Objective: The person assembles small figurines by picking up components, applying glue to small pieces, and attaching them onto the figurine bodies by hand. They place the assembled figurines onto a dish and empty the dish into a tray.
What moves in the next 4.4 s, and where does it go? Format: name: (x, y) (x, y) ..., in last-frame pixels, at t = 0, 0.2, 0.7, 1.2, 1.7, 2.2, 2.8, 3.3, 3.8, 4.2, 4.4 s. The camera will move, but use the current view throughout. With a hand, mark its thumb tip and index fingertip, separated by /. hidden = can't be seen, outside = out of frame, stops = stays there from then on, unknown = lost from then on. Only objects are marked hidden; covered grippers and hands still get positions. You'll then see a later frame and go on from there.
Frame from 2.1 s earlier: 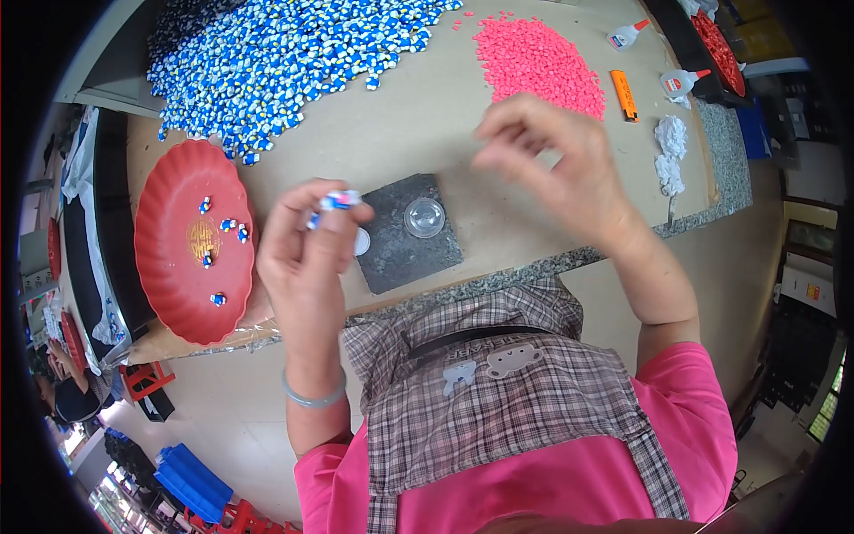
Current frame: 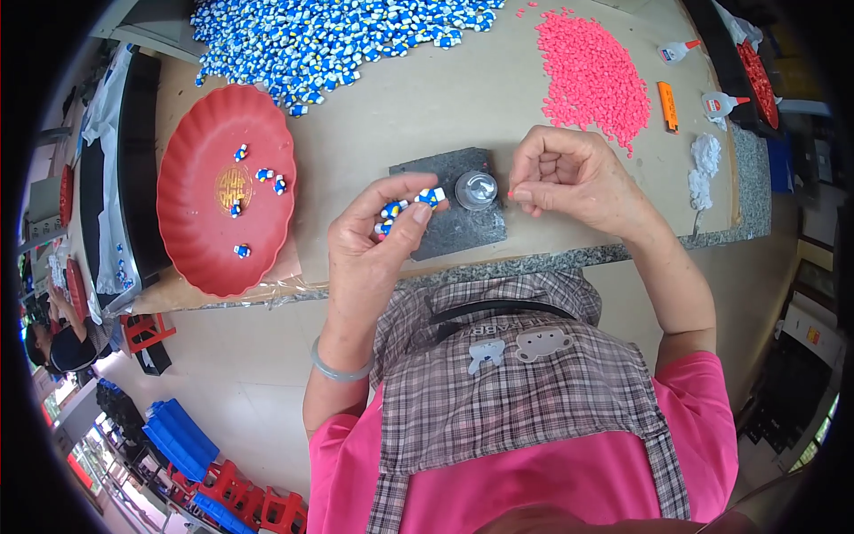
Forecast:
bunch of blue and white figurines: (390, 218) (388, 220) (395, 220) (423, 224) (440, 232) (218, 223) hidden hidden hidden hidden hidden
blue and white figurine: (430, 196) (429, 202) (436, 202) (469, 203) (480, 211) (234, 191) hidden hidden hidden hidden hidden
tiny pink piece: (510, 195) (505, 189) (499, 188) (493, 200) hidden hidden hidden hidden hidden hidden hidden
left hand: (427, 204)/(428, 175) (428, 212)/(430, 185) (429, 214)/(433, 189) (465, 215)/(464, 194) (474, 220)/(477, 196) (244, 194)/(238, 180) (369, 95)/(375, 69) (437, 49)/(447, 39) (429, 50)/(441, 42) (408, 51)/(417, 41) (422, 57)/(431, 50)
right hand: (515, 195)/(525, 185) (509, 190)/(519, 174) (502, 187)/(518, 167) (499, 196)/(523, 175) (493, 206)/(516, 188) (604, 151)/(607, 141) (617, 162)/(624, 161) (561, 165)/(565, 161) (559, 171)/(558, 164) (564, 161)/(562, 153) (567, 163)/(557, 152)

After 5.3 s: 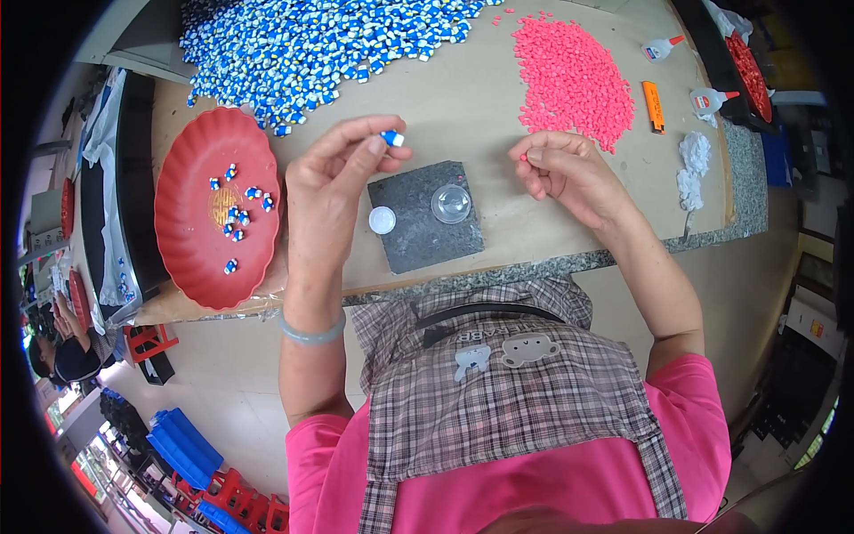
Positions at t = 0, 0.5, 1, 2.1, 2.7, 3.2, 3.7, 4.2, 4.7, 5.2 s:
blue and white figurine: (392, 138) (415, 188) (416, 211) (403, 201) (408, 211) (437, 213) (452, 216) (408, 194) hidden hidden
tiny pink piece: (524, 156) (509, 171) (495, 171) (476, 194) (473, 199) (470, 205) (461, 216) (416, 192) hidden hidden
left hand: (378, 138)/(393, 120) (404, 197)/(419, 171) (412, 218)/(419, 192) (398, 208)/(405, 184) (400, 217)/(399, 193) (435, 227)/(431, 199) (452, 228)/(447, 204) (406, 201)/(396, 178) (383, 95)/(383, 77) (435, 55)/(419, 47)
right hand: (530, 156)/(514, 153) (515, 169)/(502, 168) (499, 173)/(486, 167) (477, 194)/(486, 165) (475, 195)/(487, 171) (469, 201)/(487, 173) (462, 210)/(484, 184) (521, 153)/(529, 142) (545, 139)/(545, 133) (538, 150)/(541, 148)

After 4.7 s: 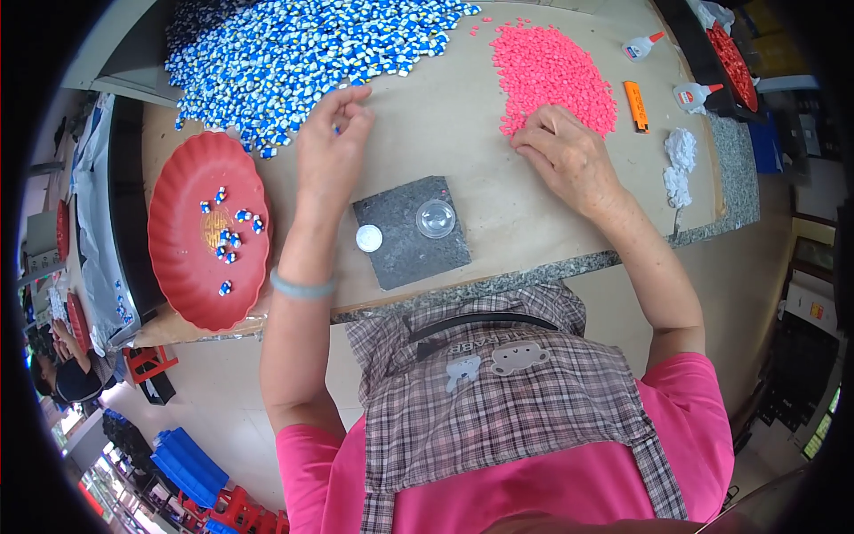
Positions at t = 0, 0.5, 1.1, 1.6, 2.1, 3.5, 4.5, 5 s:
blue and white figurine: hidden hidden hidden (346, 161) (362, 228) (439, 235) hidden hidden
tiny pink piece: hidden hidden (486, 185) (474, 191) (460, 209) hidden hidden hidden
left hand: (367, 111)/(367, 93) (418, 68)/(401, 61) (413, 90)/(405, 80) (360, 158)/(359, 152) (357, 228)/(372, 205) (440, 245)/(433, 226) (356, 92)/(352, 76) (363, 84)/(346, 81)
right hand: (530, 148)/(529, 141) (522, 158)/(525, 156) (489, 180)/(480, 181) (477, 189)/(475, 180) (463, 204)/(473, 187) (449, 229)/(470, 203) (548, 156)/(556, 154) (541, 166)/(537, 160)

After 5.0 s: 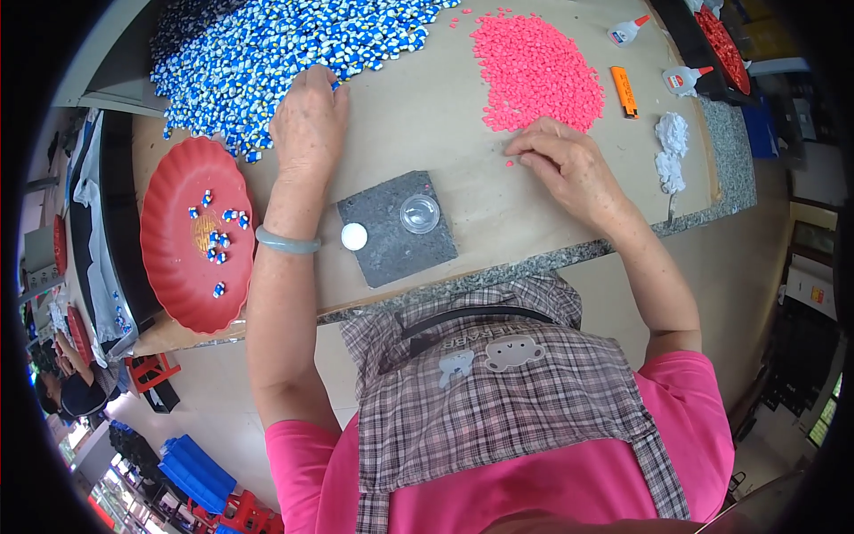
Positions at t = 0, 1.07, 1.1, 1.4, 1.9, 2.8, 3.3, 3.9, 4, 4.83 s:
blue and white figurine: hidden (356, 203) (358, 205) (359, 216) (376, 224) (421, 225) (365, 205) hidden hidden hidden
tiny pink piece: (508, 163) (456, 197) (454, 197) (443, 204) (438, 209) (428, 224) (370, 202) hidden hidden hidden
left hand: (340, 85)/(323, 83) (332, 202)/(348, 187) (334, 205)/(350, 188) (343, 222)/(356, 197) (371, 237)/(371, 212) (421, 238)/(413, 216) (364, 217)/(358, 202) (343, 93)/(344, 79) (354, 85)/(351, 66) (365, 76)/(360, 64)
right hand: (524, 156)/(520, 150) (462, 193)/(458, 191) (459, 193)/(456, 191) (444, 199)/(447, 183) (445, 204)/(449, 180) (433, 221)/(445, 192) (475, 152)/(485, 140) (504, 127)/(508, 122) (504, 123)/(509, 118) (470, 179)/(470, 181)

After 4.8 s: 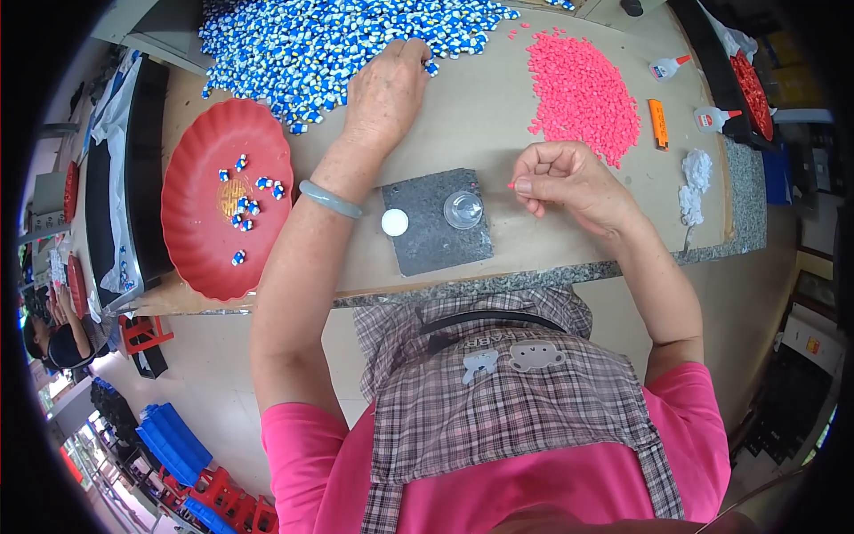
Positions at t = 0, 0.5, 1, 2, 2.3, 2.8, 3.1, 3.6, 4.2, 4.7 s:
blue and white figurine: hidden hidden hidden (367, 162) (371, 194) (413, 216) (410, 218) (416, 215) (428, 221) (459, 223)
tiny pink piece: (511, 186) (503, 191) (549, 253) hidden hidden hidden hidden (488, 206) (479, 210) (465, 226)
left hand: (423, 69)/(419, 57) (433, 71)/(415, 58) (430, 89)/(419, 78) (362, 168)/(374, 141) (368, 202)/(380, 172) (410, 229)/(416, 195) (402, 222)/(406, 193) (414, 223)/(411, 195) (425, 231)/(427, 211) (456, 234)/(456, 213)
right hand: (517, 184)/(515, 186) (506, 190)/(507, 193) (512, 180)/(514, 185) (582, 277)/(582, 272) (576, 274)/(578, 268) (543, 220)/(532, 213) (516, 199)/(501, 197) (496, 203)/(502, 186) (489, 208)/(498, 184) (475, 222)/(494, 200)

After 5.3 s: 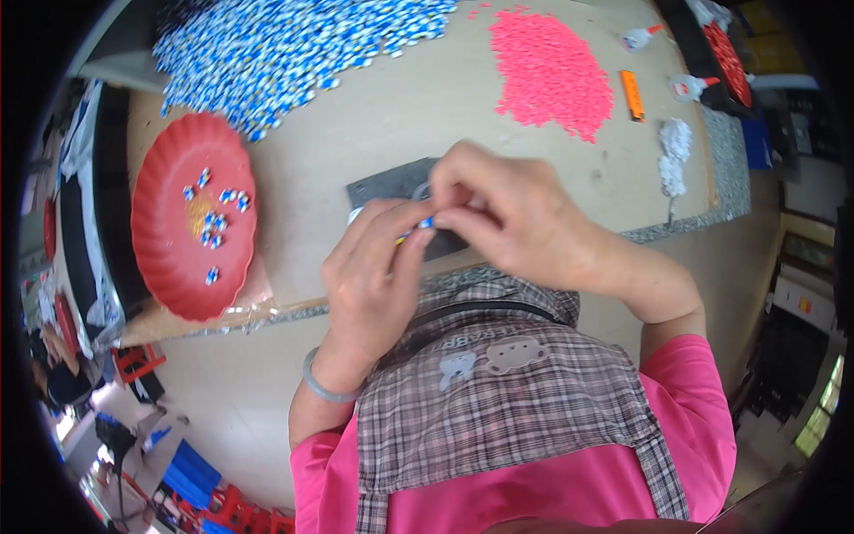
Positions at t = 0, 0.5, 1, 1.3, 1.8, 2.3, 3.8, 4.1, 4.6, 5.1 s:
blue and white figurine: (427, 223) (179, 234) hidden hidden hidden hidden hidden hidden hidden hidden
blue and white figurine: hidden hidden hidden hidden hidden (342, 110) (376, 198) (380, 193) (379, 201) (388, 205)
left hand: (428, 230)/(428, 212) (177, 240)/(175, 225) (280, 136)/(285, 110) (353, 67)/(360, 56) (364, 77)/(372, 72) (342, 112)/(353, 96) (356, 211)/(372, 176) (367, 212)/(378, 176) (373, 212)/(374, 186) (382, 218)/(380, 188)
right hand: (442, 219)/(448, 194) (574, 129)/(575, 119) (582, 135)/(586, 129) (590, 125)/(589, 117) (564, 120)/(561, 104) (561, 156)/(564, 144) (525, 160)/(526, 153) (518, 168)/(517, 159) (460, 187)/(468, 166) (456, 191)/(467, 167)

